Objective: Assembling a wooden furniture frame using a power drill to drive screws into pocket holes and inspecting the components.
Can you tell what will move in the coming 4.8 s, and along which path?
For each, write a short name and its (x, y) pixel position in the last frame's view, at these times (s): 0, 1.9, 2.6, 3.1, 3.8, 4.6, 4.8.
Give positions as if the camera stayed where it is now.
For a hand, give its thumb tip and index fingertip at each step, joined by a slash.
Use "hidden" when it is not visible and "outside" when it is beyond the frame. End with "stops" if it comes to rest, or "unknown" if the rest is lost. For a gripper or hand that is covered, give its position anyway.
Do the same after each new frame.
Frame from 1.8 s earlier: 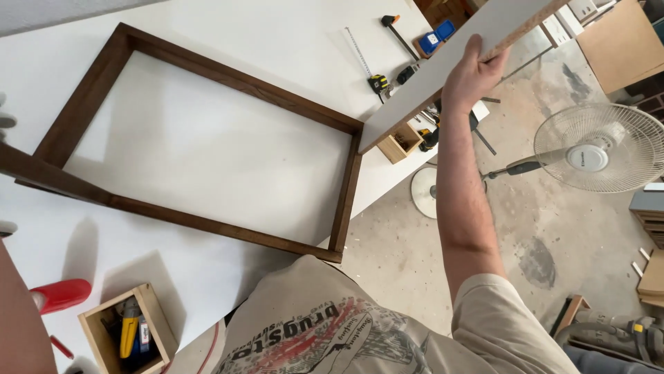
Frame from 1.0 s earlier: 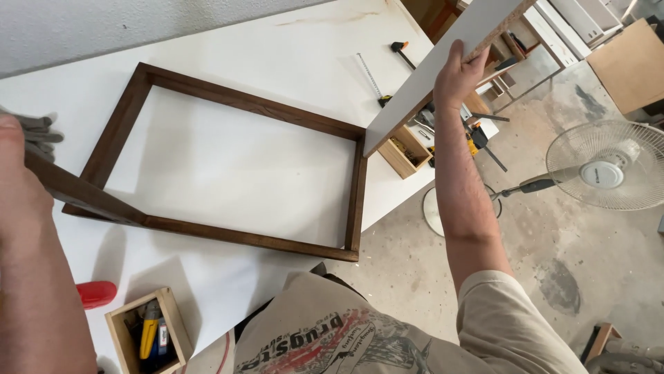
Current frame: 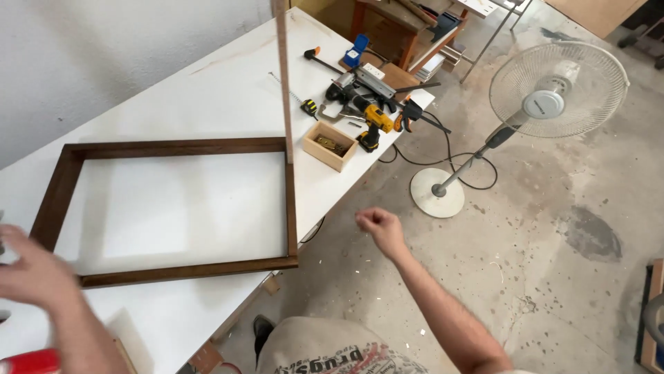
white board with pocket holes: hidden outside outside outside (388, 184) (270, 265) (242, 269)
right hand: (357, 220)/(356, 217) outside outside outside (442, 180)/(415, 179) (297, 193)/(288, 195) (250, 188)/(250, 191)

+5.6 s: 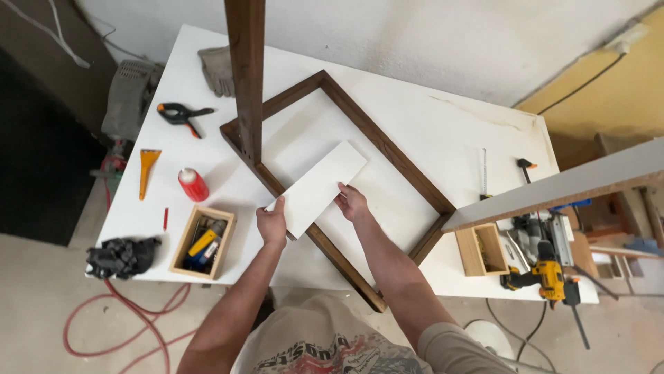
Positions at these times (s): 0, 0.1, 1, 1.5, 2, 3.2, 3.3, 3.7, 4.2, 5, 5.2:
white board with pocket holes: (316, 189) (316, 187) (326, 186) (353, 183) (383, 275) (391, 257) (391, 258) (393, 257) (401, 256) stops
left hand: (285, 197)/(273, 210) (284, 195)/(272, 208) (331, 213)/(311, 176) (343, 198)/(327, 175) (335, 273)/(377, 289) (329, 236)/(377, 268) (330, 237)/(377, 269) (330, 233)/(380, 270) (338, 234)/(388, 273) stops
right hand: (338, 181)/(343, 183) (337, 181)/(343, 184) (382, 297)/(375, 294) (400, 342)/(390, 337) (394, 327)/(386, 317) (400, 279)/(404, 259) (396, 277)/(405, 257) (393, 276)/(405, 257) (398, 275)/(408, 257) stops

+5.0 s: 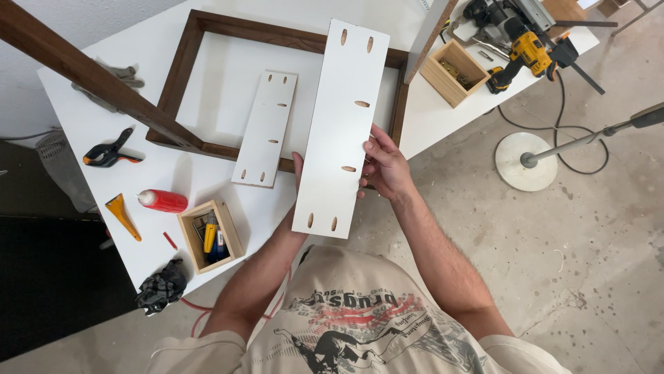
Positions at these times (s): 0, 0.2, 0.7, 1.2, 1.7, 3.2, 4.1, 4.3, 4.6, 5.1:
white board with pocket holes: (340, 129) (340, 130) (340, 129) (339, 132) (291, 139) (245, 114) (247, 123) stops
white board with pocket holes: (265, 129) (265, 129) (265, 129) (265, 129) (265, 129) (373, 170) (396, 160) (426, 148) (510, 136) (470, 185)
left hand: (292, 148)/(357, 152) (291, 149)/(358, 153) (292, 148)/(359, 155) (290, 147)/(359, 160) (299, 166)/(278, 144) (266, 131)/(238, 113) (418, 157)/(424, 89) (425, 209)/(444, 157) (368, 247)/(367, 244) (449, 248)/(447, 200)
right hand: (363, 146)/(365, 124) (363, 146)/(365, 124) (362, 145)/(363, 123) (361, 146)/(362, 124) (327, 157)/(327, 157) (383, 176)/(385, 167) (417, 180)/(409, 174) (444, 168)/(434, 163) (495, 169)/(494, 161) (439, 232)/(451, 238)

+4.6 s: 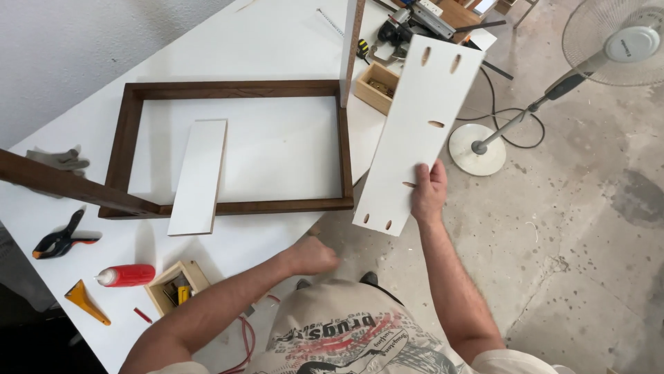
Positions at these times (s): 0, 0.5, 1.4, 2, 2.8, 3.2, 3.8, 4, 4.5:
white board with pocket holes: (419, 136) (391, 186) (434, 246) (373, 184) (316, 135) (313, 133) stops
left hand: (336, 267)/(335, 264) (391, 248)/(374, 205) (419, 232)/(414, 231) (364, 188)/(345, 191) (319, 145)/(298, 144) stops
right hand: (424, 166)/(423, 159) (392, 235)/(404, 237) (435, 228)/(435, 221) (373, 203)/(374, 197) (324, 203)/(328, 180) (328, 200)/(331, 179) (330, 200)/(332, 183) stops

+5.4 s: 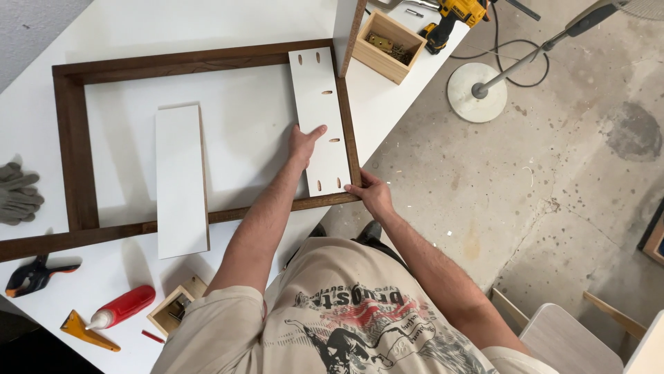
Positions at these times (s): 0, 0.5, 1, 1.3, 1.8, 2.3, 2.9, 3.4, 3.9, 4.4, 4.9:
left hand: (324, 127)/(303, 127) (323, 112)/(302, 116) (321, 58)/(298, 68) (324, 43)/(304, 58) (325, 41)/(294, 56) (325, 41)/(292, 57) (307, 45)/(306, 61) (308, 48)/(306, 64) (318, 167)/(310, 166) (317, 201)/(317, 184) (317, 202)/(318, 186)
right hand: (343, 188)/(357, 169) (347, 127)/(358, 128) (339, 98)/(351, 99) (338, 96)/(348, 96) (338, 97)/(348, 96) (337, 96)/(347, 95) (338, 96)/(349, 94) (340, 97)/(350, 95) (357, 158)/(364, 156) (350, 183)/(358, 180) (347, 186)/(357, 182)

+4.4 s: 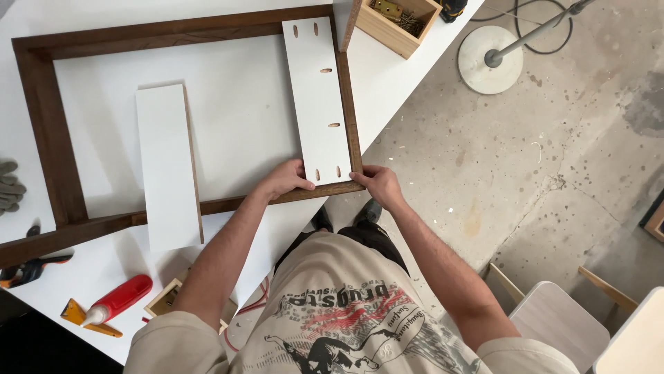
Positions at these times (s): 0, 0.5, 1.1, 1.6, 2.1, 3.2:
white board with pocket holes: (316, 101) (316, 100) (318, 103) (316, 104) (321, 105) (366, 108)
left hand: (314, 190)/(315, 170) (315, 190)/(316, 172) (313, 191)/(314, 172) (314, 189)/(313, 172) (305, 79)/(292, 80) (439, 157)/(439, 127)
right hand: (349, 174)/(358, 169) (346, 177)/(357, 171) (349, 179)/(359, 170) (348, 178)/(357, 169) (348, 131)/(366, 118) (468, 137)/(435, 129)

